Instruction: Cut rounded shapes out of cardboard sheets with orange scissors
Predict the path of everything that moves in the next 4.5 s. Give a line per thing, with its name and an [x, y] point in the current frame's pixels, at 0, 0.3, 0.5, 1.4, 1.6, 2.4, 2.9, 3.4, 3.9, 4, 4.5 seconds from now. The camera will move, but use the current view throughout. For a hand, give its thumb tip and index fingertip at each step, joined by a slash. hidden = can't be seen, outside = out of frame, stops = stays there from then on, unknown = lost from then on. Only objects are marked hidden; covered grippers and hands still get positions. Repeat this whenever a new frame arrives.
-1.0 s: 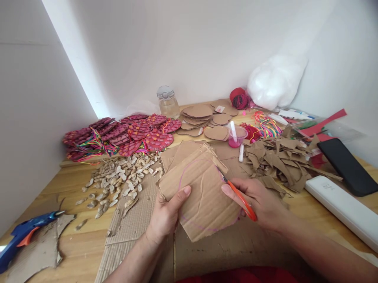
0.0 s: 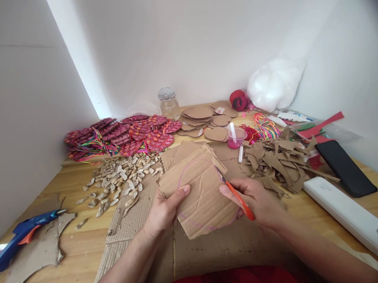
cardboard sheet with pink heart outline: [200, 193] [200, 193] [200, 191] [198, 187] [198, 187] [197, 187] [198, 188] [189, 182] [205, 198] [205, 202] [206, 201]
orange-handled scissors: [234, 193] [235, 193] [234, 193] [233, 193] [232, 193] [231, 195] [235, 195] [239, 192] [248, 180] stops
left hand: [189, 185]/[183, 170] [190, 185]/[182, 170] [190, 184]/[183, 170] [187, 183]/[176, 167] [188, 183]/[177, 167] [189, 183]/[180, 167] [190, 184]/[182, 168] [180, 176]/[173, 163] [197, 188]/[192, 173] [198, 190]/[195, 177] [199, 190]/[197, 179]
right hand: [220, 190]/[231, 203] [221, 189]/[228, 202] [221, 187]/[230, 202] [216, 191]/[230, 203] [217, 190]/[232, 201] [218, 192]/[232, 206] [219, 191]/[239, 200] [225, 191]/[236, 201] [226, 182]/[232, 189] stops

